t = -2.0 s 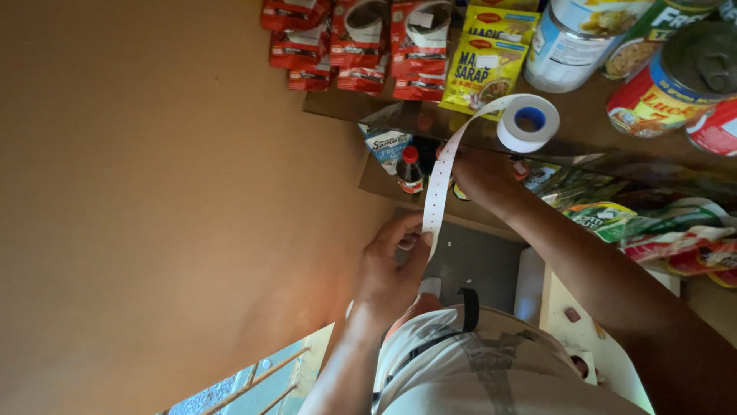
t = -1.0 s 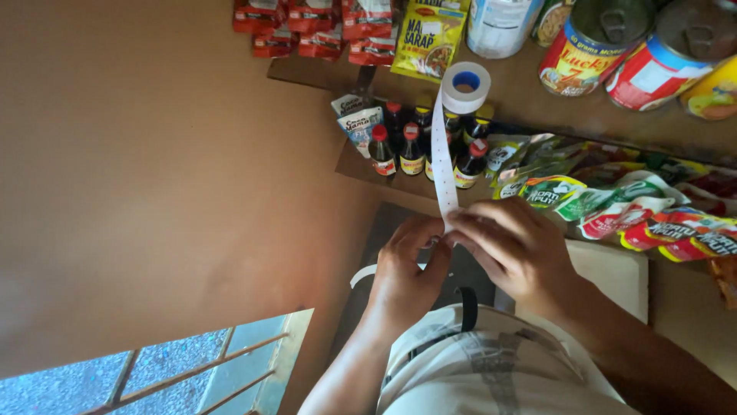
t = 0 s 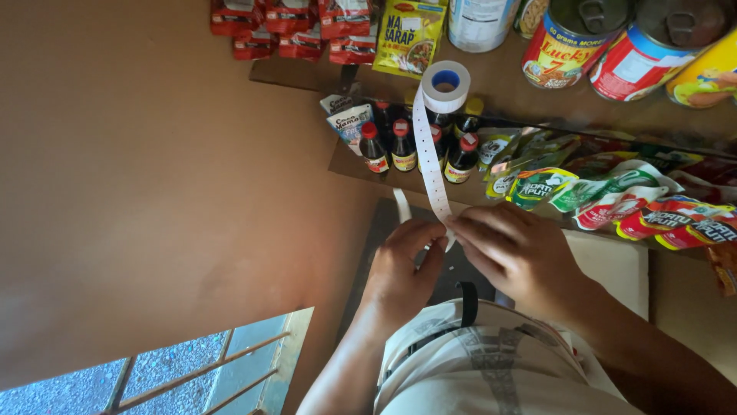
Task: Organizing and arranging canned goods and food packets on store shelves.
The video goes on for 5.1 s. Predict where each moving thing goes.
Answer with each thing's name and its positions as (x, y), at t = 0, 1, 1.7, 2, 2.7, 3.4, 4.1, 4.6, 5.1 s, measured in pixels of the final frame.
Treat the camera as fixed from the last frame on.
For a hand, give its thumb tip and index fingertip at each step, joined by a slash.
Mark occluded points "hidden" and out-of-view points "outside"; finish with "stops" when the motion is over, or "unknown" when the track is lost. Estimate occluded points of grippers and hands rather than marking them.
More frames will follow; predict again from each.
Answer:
white price label roll with trailing strip: (446, 85) (492, 101) (471, 87) (471, 83) (486, 91) (477, 93) (477, 92) (470, 99) (467, 98)
left hand: (439, 245)/(444, 233) (423, 238)/(426, 222) (428, 245)/(433, 235) (425, 243)/(425, 230) (425, 238)/(427, 214) (432, 199)/(412, 164) (452, 214)/(447, 199) (453, 225)/(449, 203) (456, 254)/(457, 193)
right hand: (465, 246)/(450, 219) (474, 162)/(477, 150) (453, 241)/(445, 220) (498, 145)/(503, 151) (495, 109)/(495, 104) (493, 113)/(494, 97) (472, 209)/(470, 190) (463, 229)/(459, 204) (473, 254)/(466, 218)

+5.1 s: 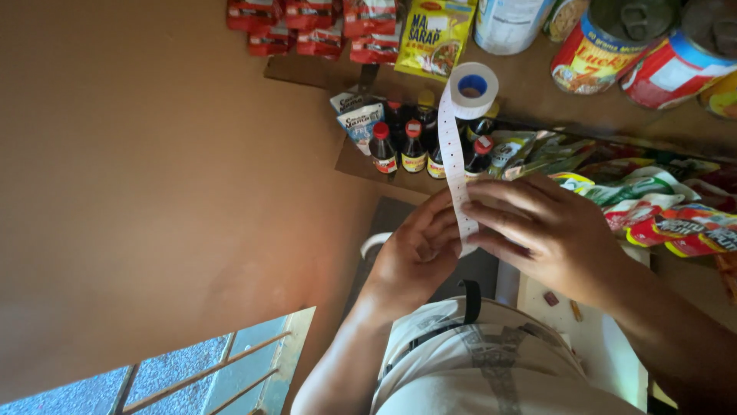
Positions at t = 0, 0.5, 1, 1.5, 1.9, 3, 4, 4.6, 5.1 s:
white price label roll with trailing strip: (471, 90) (461, 87) (457, 91) (481, 75) (481, 75) (481, 75) (481, 75) (455, 100) (471, 121)
left hand: (460, 249)/(460, 188) (455, 249)/(453, 187) (451, 256)/(440, 187) (415, 219)/(394, 199) (476, 123)/(478, 122) (467, 129)/(466, 96) (450, 132)/(453, 115) (424, 220)/(398, 198) (455, 257)/(453, 241)
right hand: (478, 249)/(471, 213) (485, 249)/(471, 228) (477, 259)/(464, 235) (502, 188)/(499, 172) (489, 131)/(492, 116) (597, 150)/(600, 140) (459, 132)/(463, 128) (429, 189)/(426, 167) (465, 260)/(463, 243)

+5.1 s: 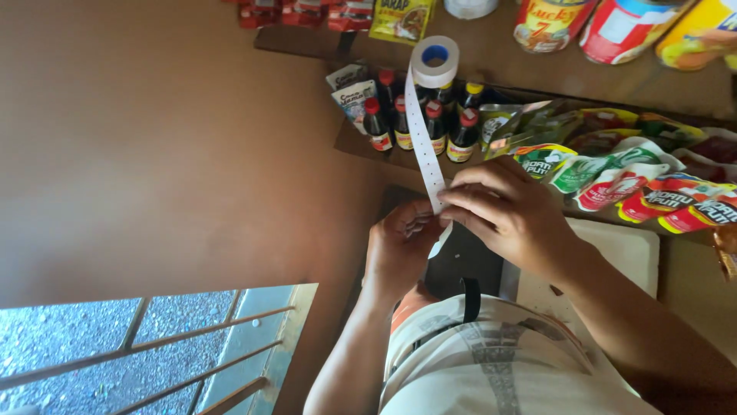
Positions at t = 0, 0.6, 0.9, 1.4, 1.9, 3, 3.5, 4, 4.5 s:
white price label roll with trailing strip: (434, 61) (423, 65) (438, 23) stops
left hand: (444, 219)/(444, 204) (439, 217)/(437, 204) (399, 186)/(404, 164) (450, 72)/(446, 77) (450, 78)/(446, 58) (431, 16)/(425, 3) (435, 44)/(434, 37) (452, 46)/(451, 46) (418, 137)/(435, 127)
right hand: (449, 216)/(446, 197) (456, 214)/(444, 195) (476, 133)/(468, 133) (454, 73)/(459, 63) (458, 58)/(461, 45) (450, 55)/(449, 47) (435, 57)/(431, 54) (449, 65)/(438, 45) (456, 107)/(458, 91)

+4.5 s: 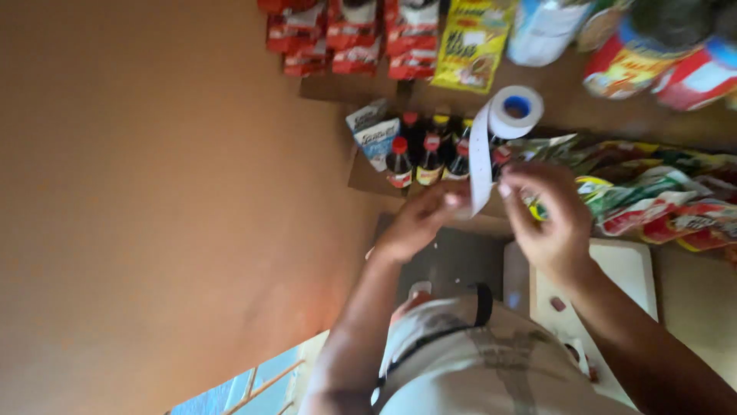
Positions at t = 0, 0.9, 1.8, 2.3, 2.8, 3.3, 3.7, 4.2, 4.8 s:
white price label roll with trailing strip: (515, 111) (473, 155) (403, 306) stops
left hand: (457, 199)/(468, 187) (451, 295)/(452, 270) (433, 270)/(429, 225) (407, 126)/(407, 141) (392, 113)/(395, 110) (393, 111)/(391, 106) (390, 128)/(381, 90) (392, 125)/(386, 103) (384, 134)/(373, 101)
right hand: (512, 178)/(518, 164) (468, 289)/(463, 272) (497, 205)/(482, 202) (412, 106)/(411, 101) (398, 124)/(399, 116) (393, 117)/(397, 112) (398, 128)/(400, 120) (395, 133)/(397, 116) (389, 139)/(395, 128)

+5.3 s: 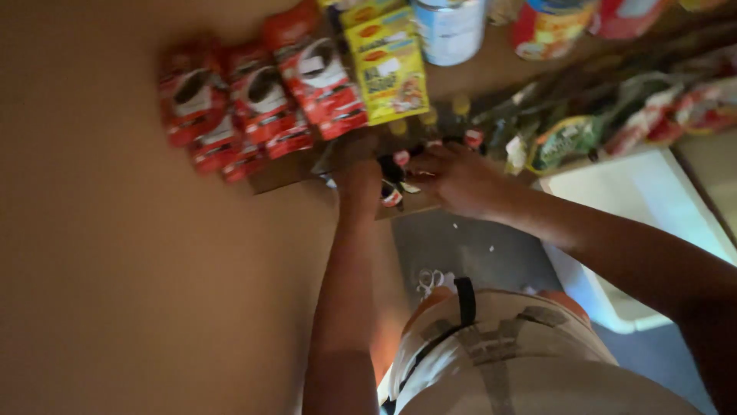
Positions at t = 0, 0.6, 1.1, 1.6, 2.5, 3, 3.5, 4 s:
small pink tool: hidden hidden hidden hidden hidden (546, 344) (585, 340) (586, 333)
left hand: (370, 141)/(374, 139) (528, 259)/(536, 247) (678, 393)/(699, 395) (629, 344)/(636, 342) (561, 317)/(568, 316) (564, 321)/(569, 319) (575, 335)/(596, 325) (578, 337)/(584, 325)
right hand: (432, 191)/(409, 180) (562, 346)/(562, 334) outside outside (544, 350)/(552, 352) (544, 351)/(550, 352) (587, 344)/(593, 340) (599, 345)/(604, 338)

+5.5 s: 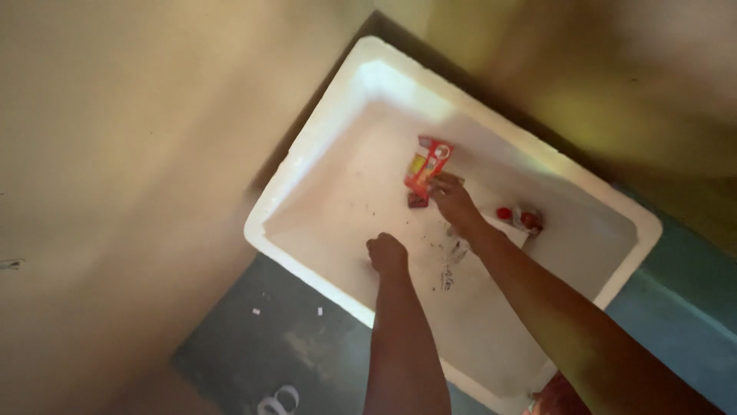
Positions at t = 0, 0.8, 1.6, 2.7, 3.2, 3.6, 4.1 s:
single red Crispy Fry packet: (427, 165) (455, 271) hidden hidden hidden hidden hidden
left hand: (393, 242)/(387, 242) (419, 264)/(419, 240) outside unknown
right hand: (429, 185)/(427, 179) (549, 240)/(519, 245) unknown

